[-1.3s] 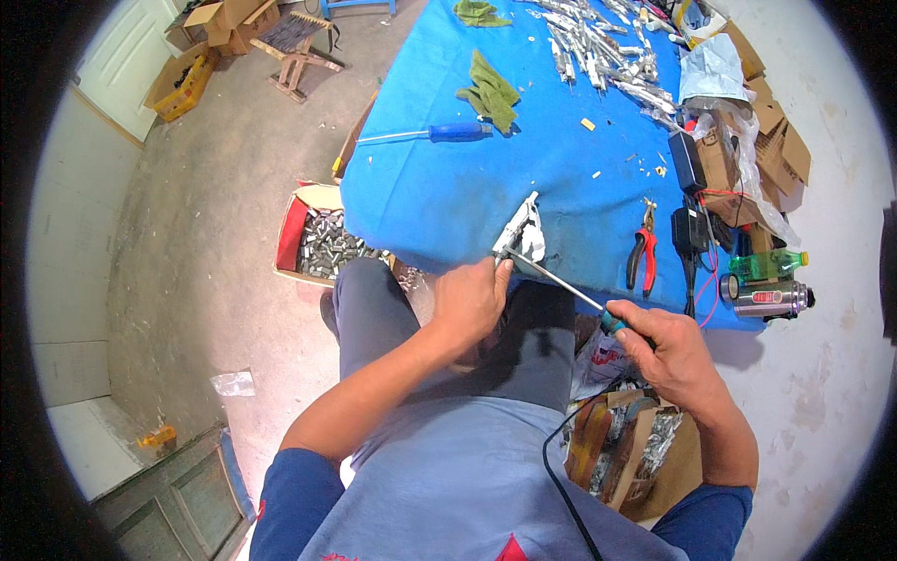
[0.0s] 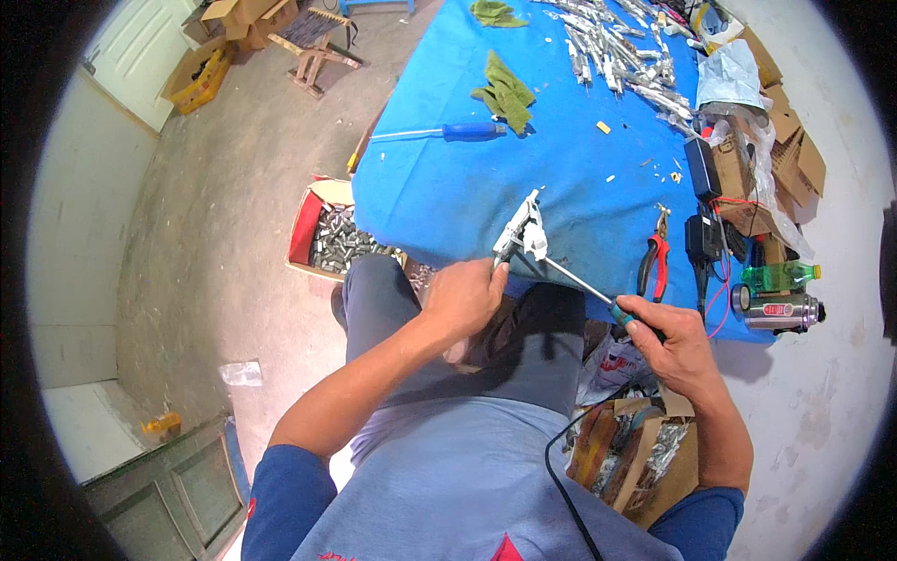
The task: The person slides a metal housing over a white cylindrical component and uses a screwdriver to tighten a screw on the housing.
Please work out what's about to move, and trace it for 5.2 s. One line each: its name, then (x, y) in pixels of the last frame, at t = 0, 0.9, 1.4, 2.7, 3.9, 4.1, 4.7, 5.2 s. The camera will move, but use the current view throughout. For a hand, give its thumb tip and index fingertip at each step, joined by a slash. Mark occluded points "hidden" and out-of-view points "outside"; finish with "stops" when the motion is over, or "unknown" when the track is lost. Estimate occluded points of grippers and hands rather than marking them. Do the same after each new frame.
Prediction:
teal-handled screwdriver: (598, 295) (601, 280) (612, 291) (557, 201) stops
white plastic component with metal cylinder: (521, 230) (523, 234) (522, 236) (537, 281) (520, 399) (512, 407) (518, 419) (509, 386)
left hand: (506, 267)/(483, 283) (507, 264)/(484, 289) (501, 264)/(479, 287) (521, 335)/(494, 350) (505, 401)/(503, 413) (516, 422)/(512, 415) (512, 422)/(484, 435) (503, 405)/(484, 423)
right hand: (632, 329)/(624, 300) (642, 309)/(631, 286) (637, 295)/(619, 289) (517, 287)/(522, 249) (535, 405)/(532, 371) (520, 412)/(518, 379) (533, 419)/(529, 401) (538, 390)/(545, 372)

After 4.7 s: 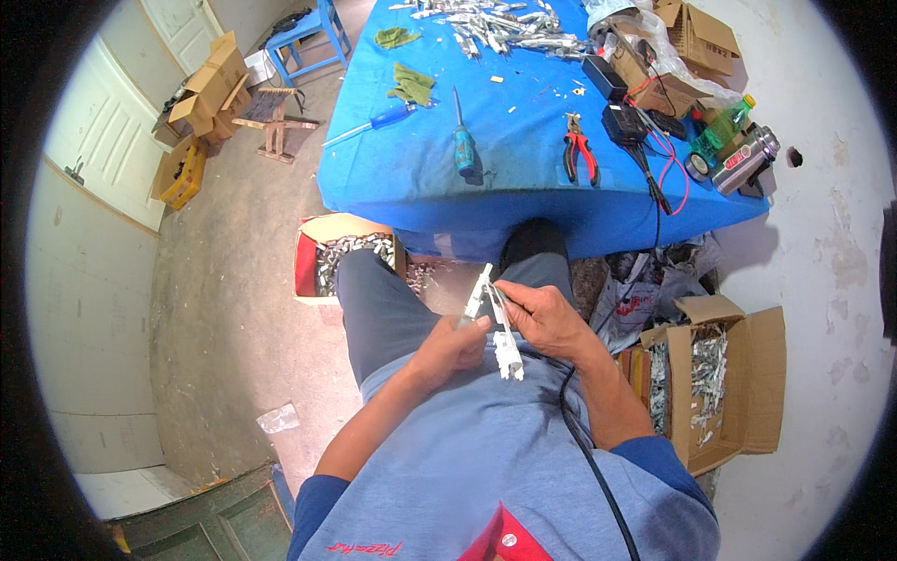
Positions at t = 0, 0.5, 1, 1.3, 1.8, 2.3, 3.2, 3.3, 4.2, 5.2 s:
white plastic component with metal cylinder: (492, 314) (476, 289) (476, 305) (489, 308) (489, 305) (501, 306) (499, 302) (499, 303) (502, 312) (495, 320)
small metal piece: hidden (508, 282) (701, 332) hidden hidden hidden hidden hidden hidden hidden
left hand: (486, 317)/(467, 343) (471, 303)/(462, 329) (478, 319)/(478, 324) (493, 319)/(484, 335) (498, 327)/(484, 343) (514, 330)/(492, 348) (516, 331)/(494, 351) (519, 332)/(499, 350) (509, 336)/(499, 343) (510, 335)/(494, 347)
right hand: (505, 308)/(498, 296) (507, 289)/(512, 275) (722, 318)/(709, 312) (726, 337)/(719, 336) (505, 305)/(500, 291) (522, 295)/(508, 288) (509, 291)/(496, 280) (508, 288)/(495, 279) (505, 294)/(512, 287) (516, 320)/(512, 308)

